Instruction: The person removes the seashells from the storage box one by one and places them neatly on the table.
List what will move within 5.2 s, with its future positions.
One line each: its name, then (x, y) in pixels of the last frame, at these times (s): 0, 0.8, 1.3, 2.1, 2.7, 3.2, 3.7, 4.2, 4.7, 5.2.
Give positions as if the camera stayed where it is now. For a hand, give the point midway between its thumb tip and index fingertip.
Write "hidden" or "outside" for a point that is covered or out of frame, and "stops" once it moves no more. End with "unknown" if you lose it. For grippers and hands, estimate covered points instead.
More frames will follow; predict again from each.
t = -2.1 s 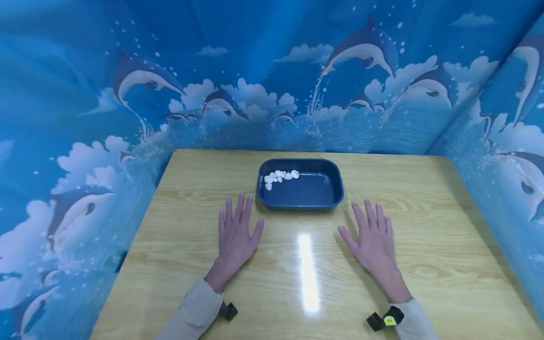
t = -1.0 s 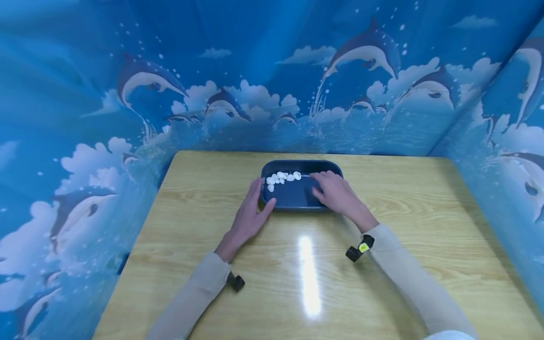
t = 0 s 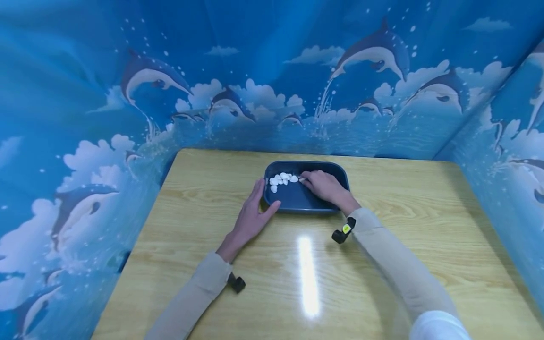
small white seashell: (302, 179) (299, 198) (299, 200) (297, 197) (298, 195) (298, 194) (291, 212) (288, 237) (287, 239) (284, 235)
right hand: (300, 183) (296, 195) (297, 200) (296, 199) (298, 197) (298, 196) (292, 214) (290, 240) (287, 240) (283, 236)

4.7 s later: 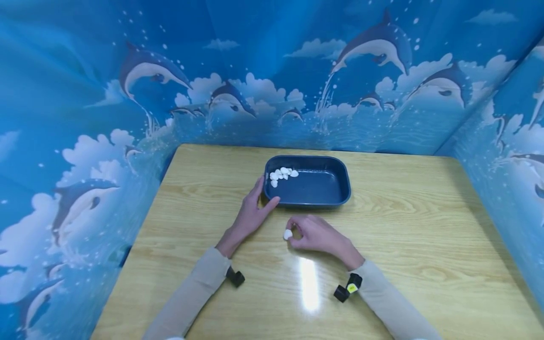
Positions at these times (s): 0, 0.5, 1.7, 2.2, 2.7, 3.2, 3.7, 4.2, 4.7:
right hand: (287, 236) (283, 231) (286, 228) (296, 205) (300, 187) (299, 178) (293, 174) (299, 176) (298, 181)

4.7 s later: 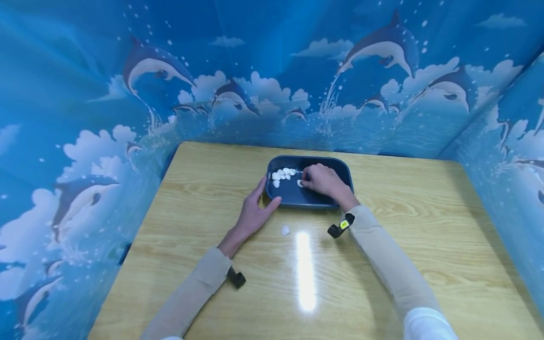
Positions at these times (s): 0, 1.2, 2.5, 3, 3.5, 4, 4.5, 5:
small white seashell: (300, 183) (300, 188) (303, 190) (304, 191) (301, 212) (299, 231) stops
right hand: (301, 182) (299, 188) (302, 191) (304, 193) (301, 216) (298, 234) stops

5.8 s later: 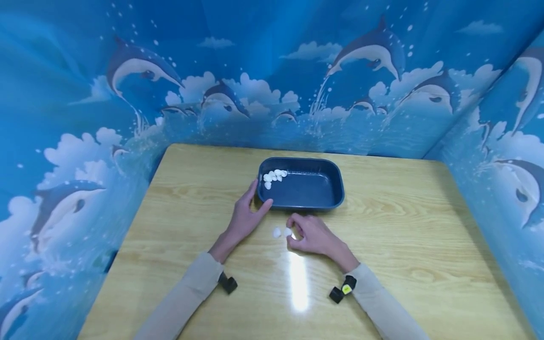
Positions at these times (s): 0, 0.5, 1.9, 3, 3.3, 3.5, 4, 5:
small white seashell: (268, 185) (268, 185) (268, 185) (268, 185) (268, 185) (268, 185) (273, 188) (278, 195)
right hand: (287, 234) (287, 234) (287, 231) (275, 187) (270, 184) (270, 185) (270, 191) (277, 196)

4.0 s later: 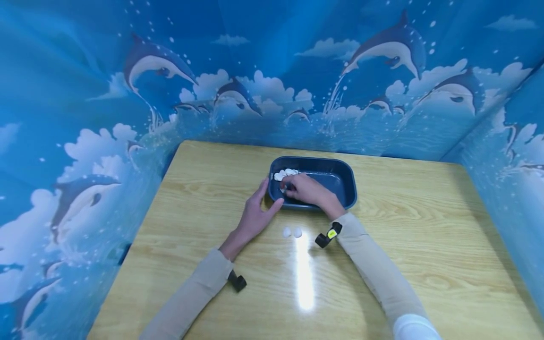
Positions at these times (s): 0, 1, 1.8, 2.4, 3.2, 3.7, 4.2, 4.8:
small white seashell: (284, 187) (290, 195) (293, 195) (300, 191) (306, 210) (308, 227) (309, 232) (309, 232)
right hand: (281, 190) (288, 196) (291, 196) (299, 192) (306, 212) (308, 229) (310, 234) (311, 235)

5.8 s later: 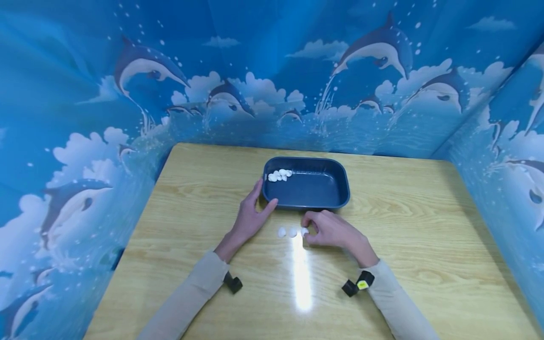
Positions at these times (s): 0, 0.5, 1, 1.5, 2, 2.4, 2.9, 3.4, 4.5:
small white seashell: (272, 178) (272, 178) (272, 178) (272, 178) (272, 178) (272, 178) (272, 179) (273, 180) (278, 190)
right hand: (304, 232) (303, 229) (306, 217) (296, 196) (281, 184) (276, 179) (271, 182) (270, 182) (278, 186)

